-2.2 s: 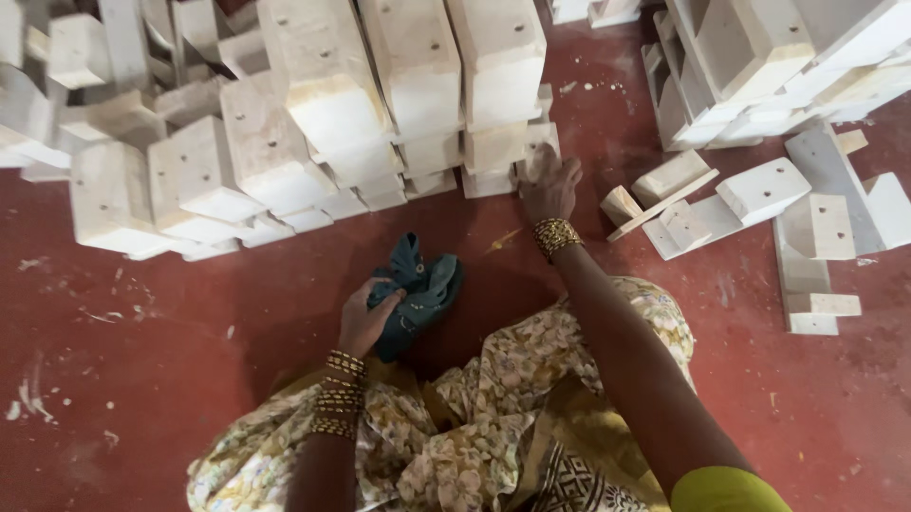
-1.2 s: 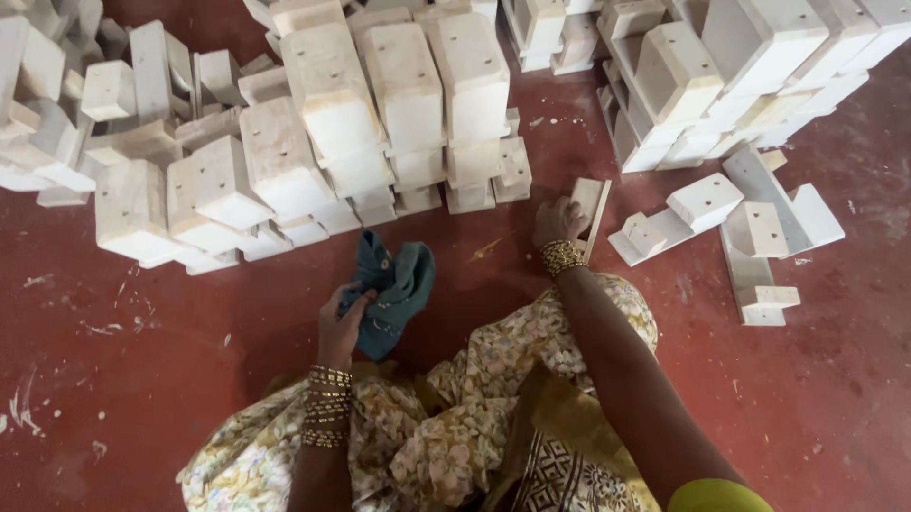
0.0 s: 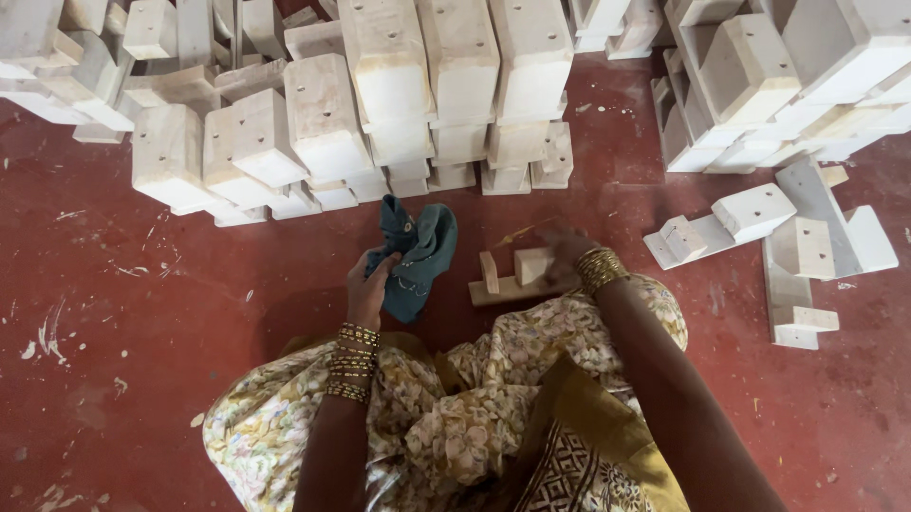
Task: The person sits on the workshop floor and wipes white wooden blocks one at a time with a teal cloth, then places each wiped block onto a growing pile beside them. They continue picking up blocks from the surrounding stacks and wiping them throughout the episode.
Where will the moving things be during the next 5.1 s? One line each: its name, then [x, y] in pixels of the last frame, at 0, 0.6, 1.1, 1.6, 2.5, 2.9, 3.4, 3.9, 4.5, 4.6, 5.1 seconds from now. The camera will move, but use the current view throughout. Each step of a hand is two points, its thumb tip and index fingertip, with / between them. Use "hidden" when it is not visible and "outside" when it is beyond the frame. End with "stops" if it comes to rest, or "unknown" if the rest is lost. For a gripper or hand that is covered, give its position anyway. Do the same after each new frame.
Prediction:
teal cloth: [416, 256] [420, 257] [417, 254] [417, 247] [420, 252] [412, 260] [413, 267] [425, 255] [433, 251] stops
small tan wooden block: [518, 274] [608, 193] [552, 145] [557, 142] [557, 142] [554, 127] [558, 117] [557, 154] stops
white wooden block: [722, 226] [722, 226] [722, 226] [729, 215] [588, 241] [588, 241] [588, 241] [581, 239] [629, 117] [599, 93] [575, 115]
left hand: [394, 254]/[397, 248] [399, 256]/[401, 252] [395, 253]/[401, 245] [394, 246]/[397, 240] [398, 249]/[402, 244] [391, 256]/[396, 249] [390, 264]/[395, 256] [404, 254]/[408, 250] [409, 248]/[416, 244] [407, 248]/[413, 243] [414, 252]/[417, 247]
right hand: [534, 274]/[530, 236] [602, 212]/[629, 197] [543, 126]/[557, 99] [639, 194]/[669, 160] [576, 189]/[576, 167] [534, 155]/[574, 106] [535, 162]/[573, 113] [614, 266]/[604, 206] [622, 133]/[665, 107] [588, 98]/[629, 68] [596, 133]/[616, 109]

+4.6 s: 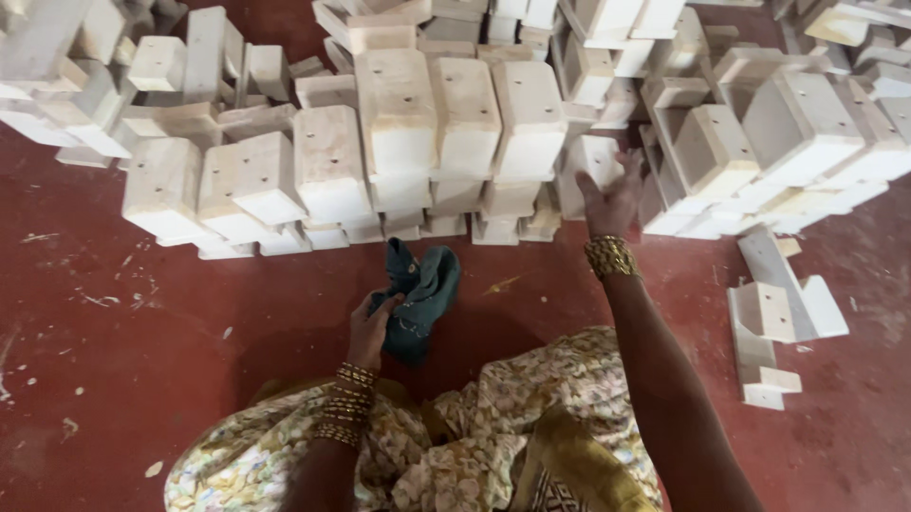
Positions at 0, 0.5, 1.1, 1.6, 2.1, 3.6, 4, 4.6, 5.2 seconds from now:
teal cloth: [419, 297] [424, 301] [415, 304] [366, 301] [364, 295] [400, 295] [414, 300] [408, 300] [406, 307]
white wooden block: [588, 164] [565, 189] stops
cream wooden block: [763, 343] [763, 343] [752, 341] [600, 295] [455, 301] [581, 135] [580, 126] [581, 126] [582, 135]
left hand: [394, 295]/[400, 291] [401, 299]/[404, 294] [390, 301]/[396, 293] [337, 309]/[344, 296] [341, 301]/[342, 293] [372, 295]/[378, 286] [387, 299]/[394, 292] [383, 302]/[389, 293] [383, 307]/[387, 300]
right hand: [575, 166]/[613, 143] [581, 197]/[600, 177] [723, 352]/[764, 340] [544, 270]/[560, 289] [493, 286]/[479, 240] [574, 127]/[599, 101] [590, 116]/[597, 84] [568, 149]/[593, 111] [564, 160]/[608, 123]

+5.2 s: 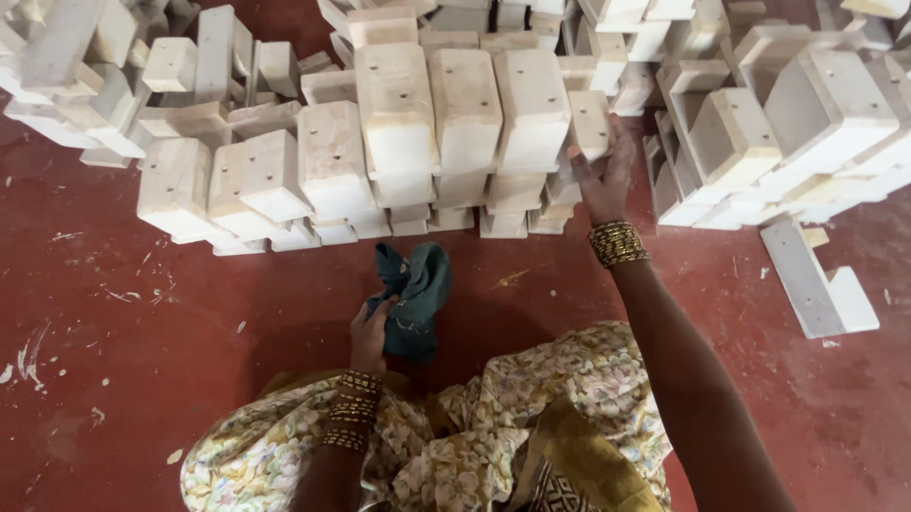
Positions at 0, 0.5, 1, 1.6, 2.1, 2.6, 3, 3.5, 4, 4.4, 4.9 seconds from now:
teal cloth: [413, 299] [404, 310] [403, 310] [356, 281] [341, 280] [446, 302] [468, 322] [501, 291] [502, 286] [503, 274] [509, 302]
white wooden block: [818, 280] [818, 280] [813, 282] [606, 285] [487, 299] [489, 297] [494, 296] [484, 302] [469, 309] [470, 309] [448, 307]
left hand: [389, 299]/[393, 291] [384, 310]/[385, 303] [381, 306]/[383, 302] [324, 298]/[334, 281] [319, 290]/[323, 280] [412, 302]/[431, 283] [430, 298]/[458, 305] [446, 311]/[438, 309] [422, 326]/[421, 313] [418, 321]/[410, 319] [446, 312]/[426, 294]
right hand: [568, 148]/[614, 108] [725, 242]/[774, 223] [793, 276]/[820, 266] [613, 271]/[613, 257] [466, 273]/[466, 251] [453, 322]/[448, 272] [491, 342]/[464, 308] [516, 320]/[502, 280] [508, 307]/[505, 281] [506, 288]/[502, 266] [502, 310]/[496, 276]

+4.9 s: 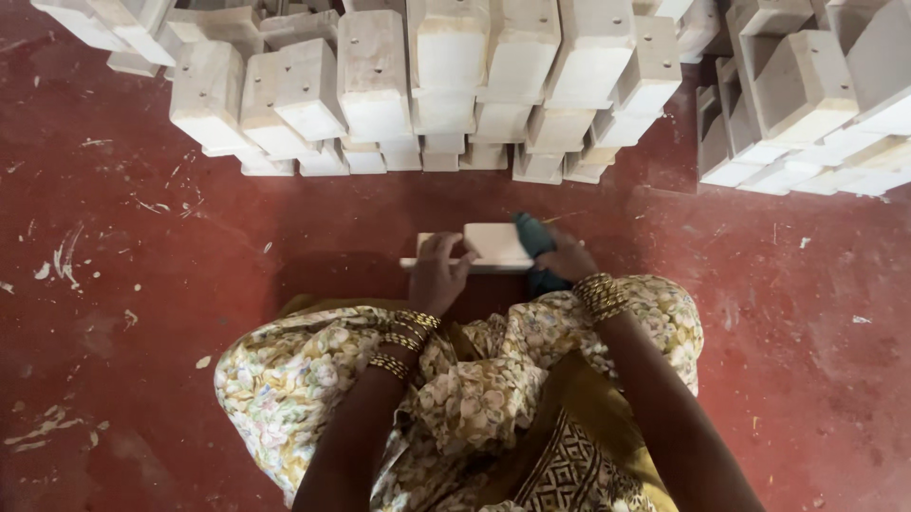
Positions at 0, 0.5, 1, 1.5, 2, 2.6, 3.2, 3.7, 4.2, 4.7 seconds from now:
teal cloth: [538, 250] [502, 275] [534, 247] [532, 240] [537, 237] [508, 183] [519, 257] [518, 243] [505, 249] [506, 253]
white wooden block: [477, 249] [428, 259] [447, 232] [434, 242] [462, 244] [445, 237] [445, 233] [443, 230] [230, 127] [237, 67]
left hand: [474, 254]/[455, 235] [491, 290]/[432, 221] [490, 268]/[444, 204] [484, 284]/[421, 222] [474, 288]/[451, 222] [447, 269]/[420, 224] [451, 254]/[420, 211] [444, 262]/[404, 236] [268, 176]/[208, 178] [277, 76]/[197, 55]
right hand: [531, 257]/[528, 223] [502, 290]/[484, 263] [539, 251]/[543, 210] [535, 247]/[555, 203] [533, 242]/[564, 203] [506, 221]/[516, 174] [492, 265]/[476, 240] [539, 270]/[520, 232] [530, 274]/[507, 239] [535, 283]/[511, 245]

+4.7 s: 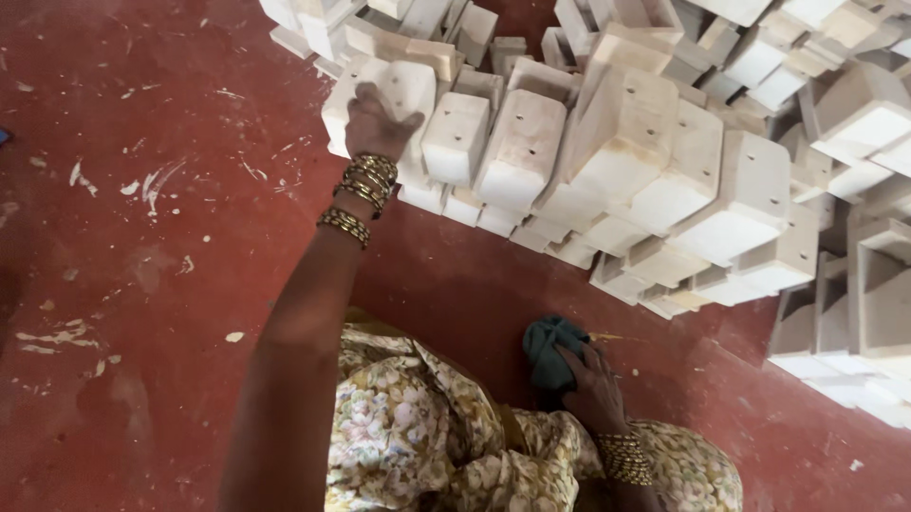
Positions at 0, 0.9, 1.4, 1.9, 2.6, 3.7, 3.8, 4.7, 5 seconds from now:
teal cloth: [554, 350] [569, 339] [545, 353] [514, 345] [512, 350] [498, 352] [496, 351] [510, 351] [500, 346]
large white wooden block: hidden hidden outside outside outside outside outside outside [743, 490]
left hand: [427, 117]/[370, 75] [509, 318]/[502, 298] [502, 319]/[528, 349] [499, 319]/[516, 312] [503, 325]/[515, 324] [489, 333]/[498, 324] [486, 334]/[498, 320] [508, 328]/[507, 338] [501, 318]/[500, 318]
right hand: [571, 391]/[562, 345] [570, 356]/[576, 324] [542, 344]/[512, 367] [815, 299]/[904, 293] [855, 325]/outside unknown

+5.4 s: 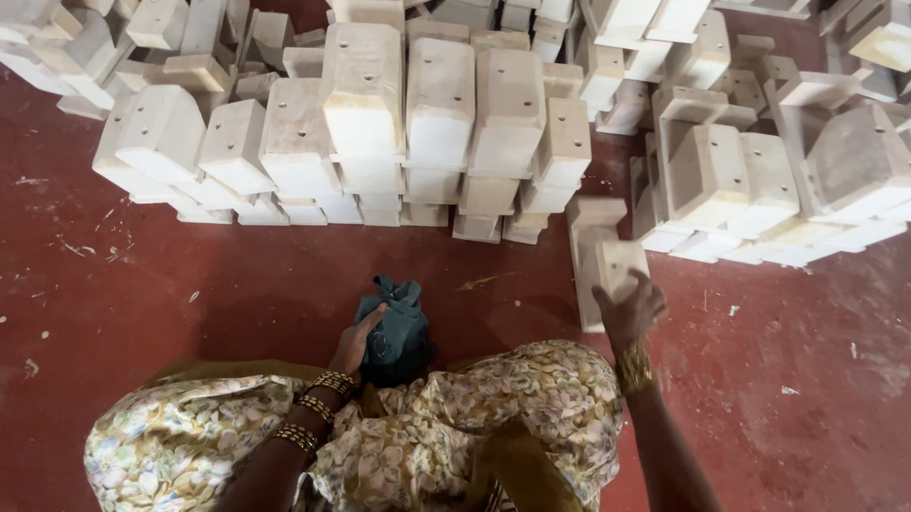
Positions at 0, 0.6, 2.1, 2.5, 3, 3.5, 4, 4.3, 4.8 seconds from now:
teal cloth: [394, 333] [404, 338] [407, 333] [399, 337] [402, 334] [413, 318] [410, 315] [412, 321] [407, 342]
large white wooden block: [606, 265] [573, 206] [583, 180] [575, 199] stops
small white wooden block: hidden hidden [679, 188] [680, 184] [676, 190] [636, 301] [623, 131] [614, 146] [614, 146]
left hand: [381, 310]/[393, 293] [390, 319]/[404, 324] [395, 313]/[409, 311] [387, 318]/[402, 323] [390, 316]/[403, 321] [399, 300]/[413, 304] [393, 295]/[410, 297] [397, 307]/[411, 298] [391, 326]/[405, 331]
right hand: [591, 287]/[633, 266] [583, 189]/[608, 183] [571, 198]/[607, 161] [660, 197]/[721, 175] [658, 219]/[722, 195] [625, 304]/[651, 291] [615, 145]/[653, 106] [636, 153]/[669, 130] [649, 226]/[706, 210]

